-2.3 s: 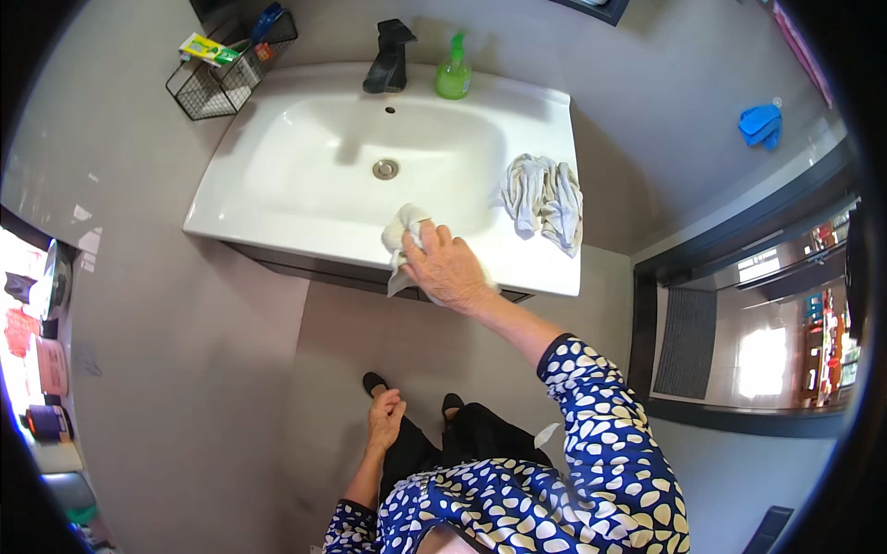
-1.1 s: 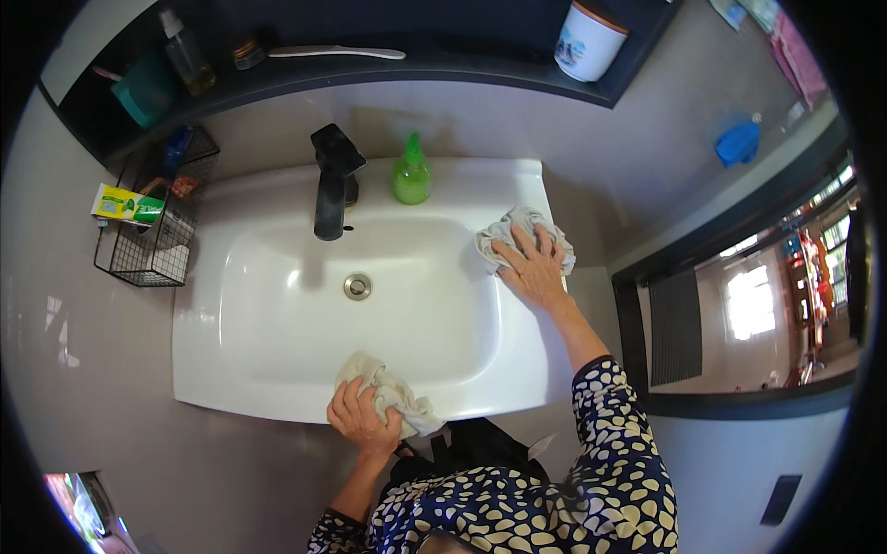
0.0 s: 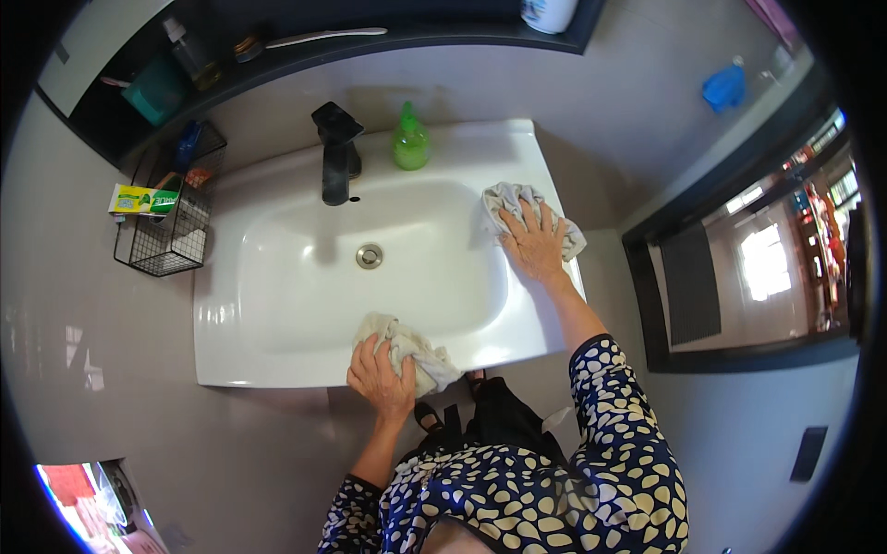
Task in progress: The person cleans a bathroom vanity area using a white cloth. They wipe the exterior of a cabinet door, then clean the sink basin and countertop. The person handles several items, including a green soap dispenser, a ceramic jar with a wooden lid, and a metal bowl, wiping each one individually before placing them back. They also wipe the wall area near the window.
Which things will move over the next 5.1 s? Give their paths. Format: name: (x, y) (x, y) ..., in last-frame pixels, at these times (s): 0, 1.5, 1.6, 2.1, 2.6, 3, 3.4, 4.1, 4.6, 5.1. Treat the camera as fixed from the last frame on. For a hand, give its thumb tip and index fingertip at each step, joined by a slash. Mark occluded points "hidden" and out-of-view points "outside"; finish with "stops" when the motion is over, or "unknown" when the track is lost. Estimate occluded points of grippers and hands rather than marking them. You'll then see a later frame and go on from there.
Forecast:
beige cloth: (406, 352) (391, 359) (393, 353) (390, 355) (365, 367) stops
white cloth: (527, 215) (521, 250) (512, 202) (468, 143) (518, 205) (513, 192) (468, 200) (454, 288) (458, 308) (491, 326)
green soap dispenser: (410, 143) (410, 143) (410, 143) (410, 143) (410, 143) (411, 141) (422, 193) (428, 293) (434, 329) (417, 336)
left hand: (408, 359)/(387, 342) (389, 371)/(381, 356) (398, 367)/(383, 358) (401, 368)/(368, 351) (431, 206)/(385, 181) (432, 154)/(394, 139) (476, 222)/(431, 198) (477, 305)/(408, 272) (479, 345)/(420, 292) (439, 351)/(393, 298)
right hand: (505, 237)/(505, 213) (513, 278)/(510, 251) (504, 227)/(502, 203) (465, 166)/(462, 147) (527, 231)/(517, 211) (520, 211)/(513, 191) (480, 223)/(482, 199) (450, 279)/(439, 256) (464, 303)/(450, 281) (483, 317)/(478, 290)

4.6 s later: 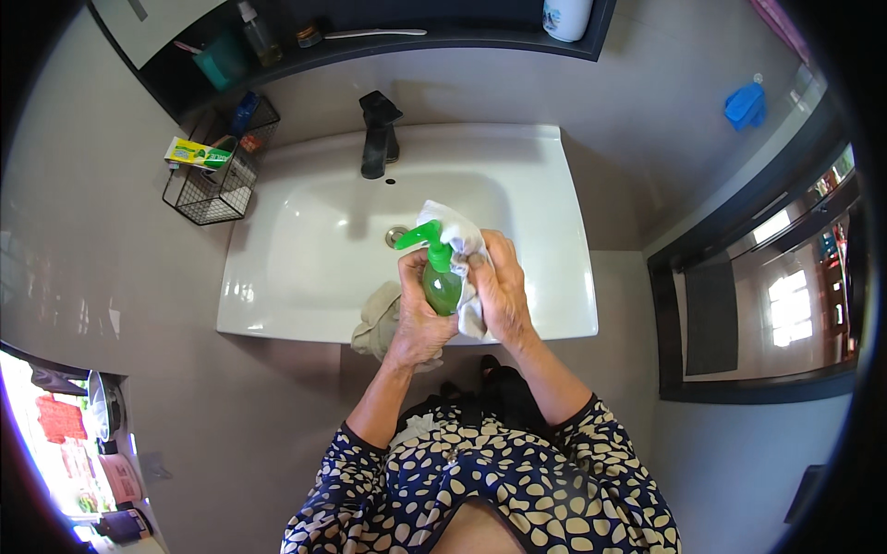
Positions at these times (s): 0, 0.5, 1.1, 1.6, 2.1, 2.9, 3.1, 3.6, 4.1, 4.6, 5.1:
white cloth: (462, 256) (494, 282) (514, 237) (561, 216) (496, 259) (479, 260) (476, 263) (479, 306) (487, 284) (485, 317) (477, 293)
green soap dispenser: (441, 278) (425, 285) (493, 266) (524, 242) (463, 234) (422, 248) (428, 250) (416, 286) (465, 331) (446, 318) (449, 310)
left hand: (482, 308)/(435, 252) (444, 308)/(410, 257) (520, 287)/(469, 233) (546, 279)/(497, 222) (493, 260)/(456, 224) (421, 250)/(379, 228) (434, 260)/(385, 233) (446, 297)/(380, 250) (492, 347)/(439, 286) (493, 334)/(424, 282) (470, 331)/(418, 274)
right hand: (471, 260)/(461, 242) (489, 281)/(487, 256) (506, 226)/(494, 212) (552, 222)/(544, 201) (500, 287)/(489, 253) (481, 258)/(479, 231) (469, 273)/(478, 240) (475, 326)/(492, 292) (463, 271)/(457, 250) (479, 335)/(490, 315) (483, 266)/(473, 257)

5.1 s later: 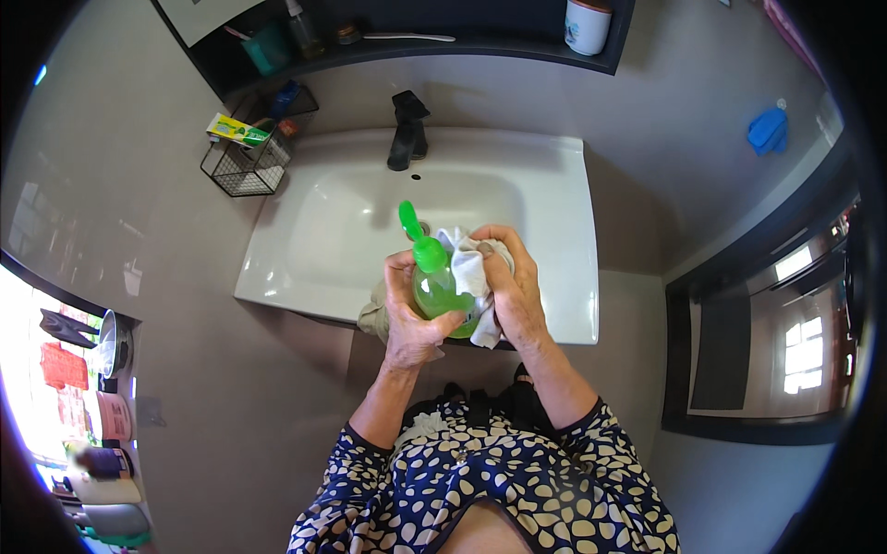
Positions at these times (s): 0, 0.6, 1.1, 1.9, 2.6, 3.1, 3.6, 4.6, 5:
white cloth: (474, 278) (473, 284) (467, 270) (449, 288) (505, 259) (497, 246) (479, 289) (527, 259) (558, 266)
green soap dispenser: (441, 284) (421, 266) (438, 282) (434, 264) (451, 294) (451, 283) (435, 278) (492, 252) (489, 133)
left hand: (462, 310)/(422, 254) (449, 294)/(409, 237) (468, 314)/(421, 246) (465, 326)/(424, 252) (475, 326)/(433, 266) (473, 314)/(436, 255) (454, 299)/(417, 249) (528, 274)/(473, 221) (531, 136)/(463, 112)
right hand: (482, 253)/(474, 245) (463, 296)/(480, 263) (450, 278)/(436, 239) (439, 295)/(448, 225) (515, 246)/(507, 209) (503, 223)/(496, 206) (488, 276)/(483, 254) (538, 231)/(507, 228) (569, 239)/(548, 238)

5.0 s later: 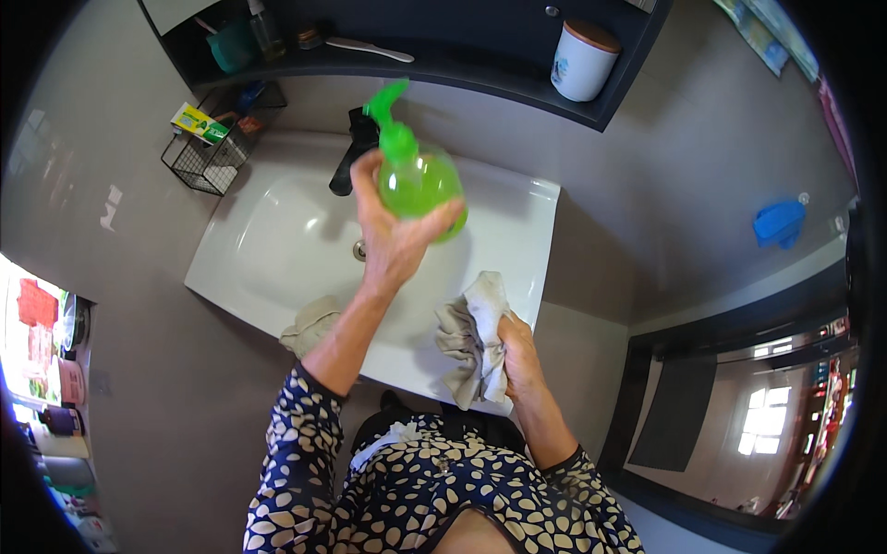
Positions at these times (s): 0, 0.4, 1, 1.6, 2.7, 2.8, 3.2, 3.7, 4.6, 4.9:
white cloth: (475, 339) (517, 358) (540, 365) (544, 364) (470, 329) (441, 342) (406, 350) (364, 375) (409, 382) (398, 366)
green soap dispenser: (419, 184) (450, 48) (486, 34) (484, 54) stops
white ceramic jar with wooden lid: (583, 61) (583, 61) (583, 61) (583, 61) hidden hidden (404, 364) (384, 388) (365, 357) (360, 357)
left hand: (459, 203)/(390, 157) (501, 61)/(421, 36) (511, 33)/(445, 11) (577, 72)/(534, 24) (491, 352)/(461, 300) (473, 362)/(446, 310) (424, 383)/(396, 332) (412, 399)/(392, 353) (387, 404)/(365, 327) (359, 384)/(364, 321)
right hand: (494, 314)/(475, 304) (540, 331)/(520, 323) (560, 340)/(541, 334) (564, 339)/(547, 332) (465, 361)/(467, 331) (440, 369)/(436, 345) (399, 357)/(399, 337) (366, 385)/(360, 375) (403, 401)/(423, 362) (380, 390)/(415, 365)

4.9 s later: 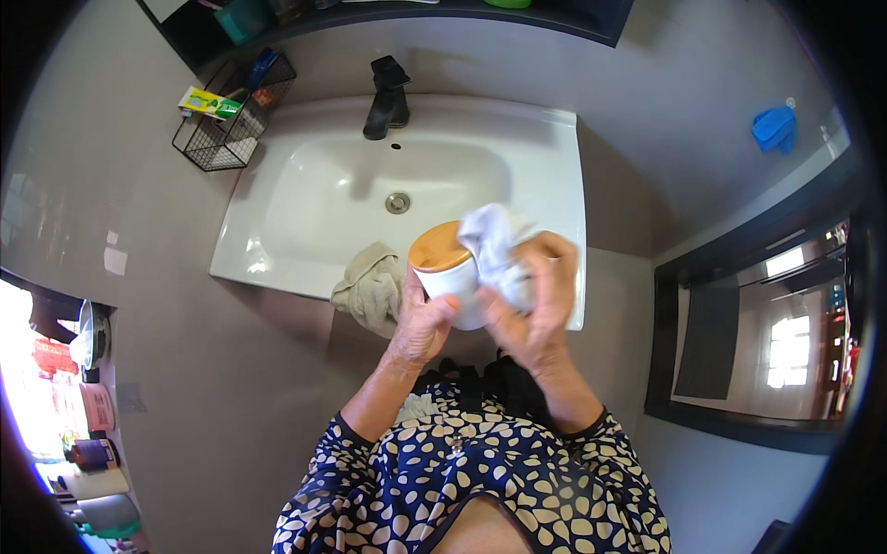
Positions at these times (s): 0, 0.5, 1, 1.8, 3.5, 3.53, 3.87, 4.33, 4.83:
white cloth: (500, 260) (476, 235) (457, 285) (487, 257) (260, 308) (266, 303) (357, 288) (448, 260) (530, 266)
white ceramic jar with wooden lid: (448, 271) (447, 279) (419, 263) (459, 294) (254, 336) (256, 332) (301, 295) (412, 280) (465, 264)
left hand: (457, 295)/(441, 240) (449, 305)/(438, 247) (422, 290)/(404, 234) (485, 338)/(458, 244) (260, 354)/(257, 315) (262, 349)/(259, 309) (309, 310)/(300, 274) (425, 299)/(403, 245) (460, 280)/(439, 223)
right hand: (486, 292)/(518, 256) (495, 228)/(478, 213) (450, 310)/(460, 277) (506, 247)/(480, 250) (260, 314)/(247, 303) (266, 311)/(253, 296) (363, 295)/(359, 249) (453, 284)/(455, 228) (530, 298)/(553, 264)

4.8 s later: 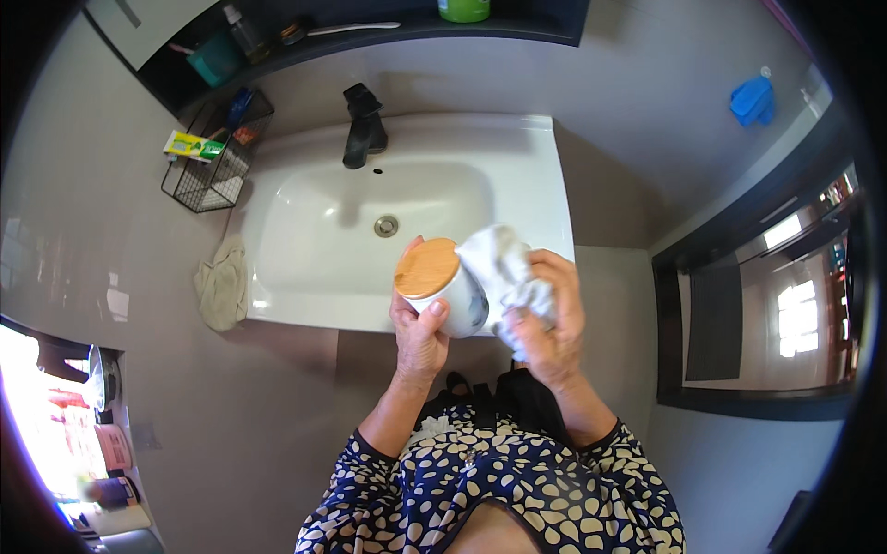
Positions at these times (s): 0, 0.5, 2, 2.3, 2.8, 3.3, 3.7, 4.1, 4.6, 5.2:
white cloth: (506, 278) (538, 225) (655, 221) (623, 239) (567, 275) (529, 220) (539, 270) (523, 283) (540, 260) (527, 302)
white ceramic jar with wooden lid: (441, 285) (507, 273) (641, 264) (604, 249) (529, 240) (489, 247) (490, 246) (480, 249) (489, 265) (461, 239)
left hand: (438, 301)/(417, 246) (512, 286)/(479, 231) (666, 300)/(615, 225) (629, 274)/(570, 212) (543, 252)/(496, 219) (527, 257)/(479, 229) (508, 260)/(487, 219) (505, 264)/(473, 226) (493, 282)/(483, 240) (466, 243)/(451, 213)
right hand: (509, 310)/(529, 273) (550, 203)/(527, 201) (676, 210)/(647, 204) (632, 210)/(595, 211) (587, 260)/(551, 250) (544, 245)/(534, 206) (555, 248)/(518, 243) (545, 250)/(505, 245) (535, 245)/(514, 227) (546, 257)/(515, 262)

